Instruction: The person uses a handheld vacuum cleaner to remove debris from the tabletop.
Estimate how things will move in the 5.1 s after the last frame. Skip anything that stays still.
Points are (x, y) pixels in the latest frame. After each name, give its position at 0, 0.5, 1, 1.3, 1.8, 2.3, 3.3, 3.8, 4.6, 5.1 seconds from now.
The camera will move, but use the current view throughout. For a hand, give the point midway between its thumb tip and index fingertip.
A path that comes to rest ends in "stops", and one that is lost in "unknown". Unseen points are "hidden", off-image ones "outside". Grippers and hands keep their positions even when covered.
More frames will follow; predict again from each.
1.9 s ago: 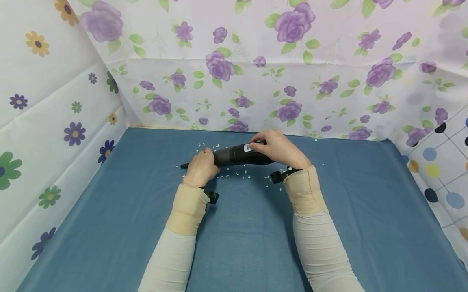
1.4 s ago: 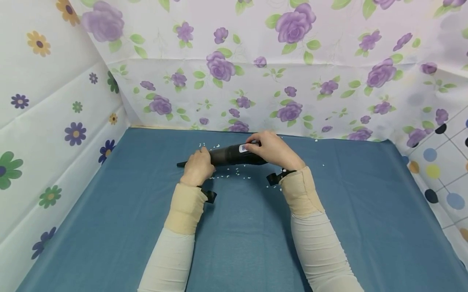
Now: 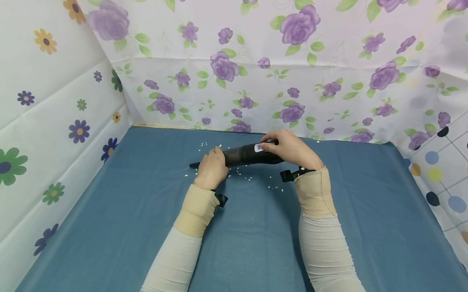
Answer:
left hand: (220, 159) (222, 161) (222, 163) (221, 164) (219, 165) (219, 161) (226, 149) (226, 147) stops

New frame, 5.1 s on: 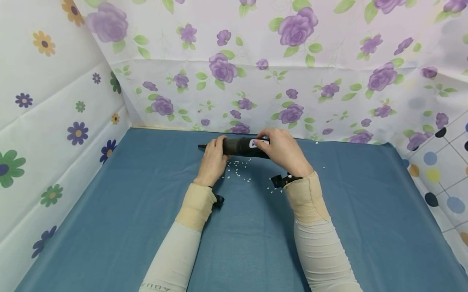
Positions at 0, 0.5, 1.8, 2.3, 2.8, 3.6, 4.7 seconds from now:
black handheld vacuum cleaner: (241, 147) (241, 147) (242, 147) (247, 147) (251, 147) (255, 150) (258, 150)
left hand: (226, 146) (227, 146) (228, 144) (232, 145) (235, 146) (239, 149) (241, 150)
right hand: (252, 142) (251, 142) (253, 141) (257, 141) (262, 141) (267, 143) (272, 142)

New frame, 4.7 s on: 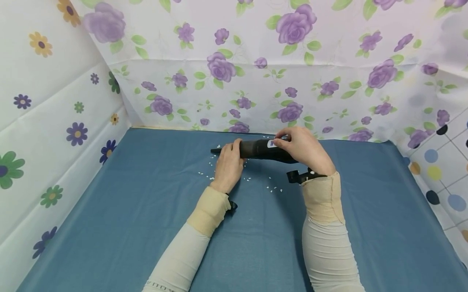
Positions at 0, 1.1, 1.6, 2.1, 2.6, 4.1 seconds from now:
left hand: (241, 149) (241, 153) (240, 153) (240, 154) (239, 156) (241, 159)

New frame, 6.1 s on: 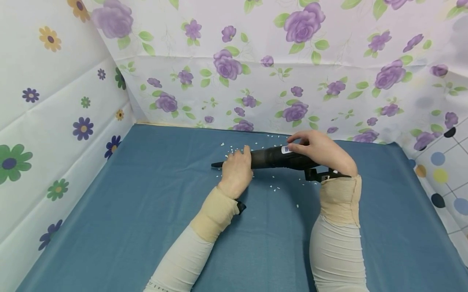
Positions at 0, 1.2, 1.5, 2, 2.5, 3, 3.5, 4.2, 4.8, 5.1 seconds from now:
black handheld vacuum cleaner: (269, 157) (274, 160) (274, 162) (275, 160) (278, 161) (281, 162) (284, 163) (286, 161) stops
left hand: (247, 159) (251, 164) (251, 163) (251, 163) (255, 165) (257, 166) (261, 167) (262, 165) stops
right hand: (283, 145) (287, 147) (287, 147) (289, 146) (292, 147) (294, 147) (298, 147) stops

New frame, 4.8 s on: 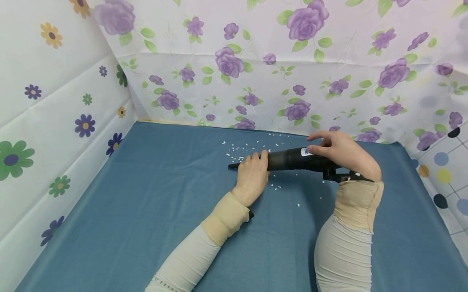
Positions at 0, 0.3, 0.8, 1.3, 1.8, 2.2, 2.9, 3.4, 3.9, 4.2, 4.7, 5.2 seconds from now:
black handheld vacuum cleaner: (287, 159) (286, 157) (285, 157) (283, 156) (279, 155) (276, 156) (276, 156) (278, 156) (279, 154) (277, 152) (275, 152) (272, 151)
left hand: (263, 163) (263, 160) (262, 159) (260, 157) (257, 154) (254, 153) (254, 153) (257, 154) (257, 153) (256, 151) (255, 150) (253, 148)
right hand: (302, 145) (301, 143) (300, 143) (298, 145) (295, 145) (292, 147) (291, 147) (293, 147) (292, 145) (290, 145) (288, 145) (283, 146)

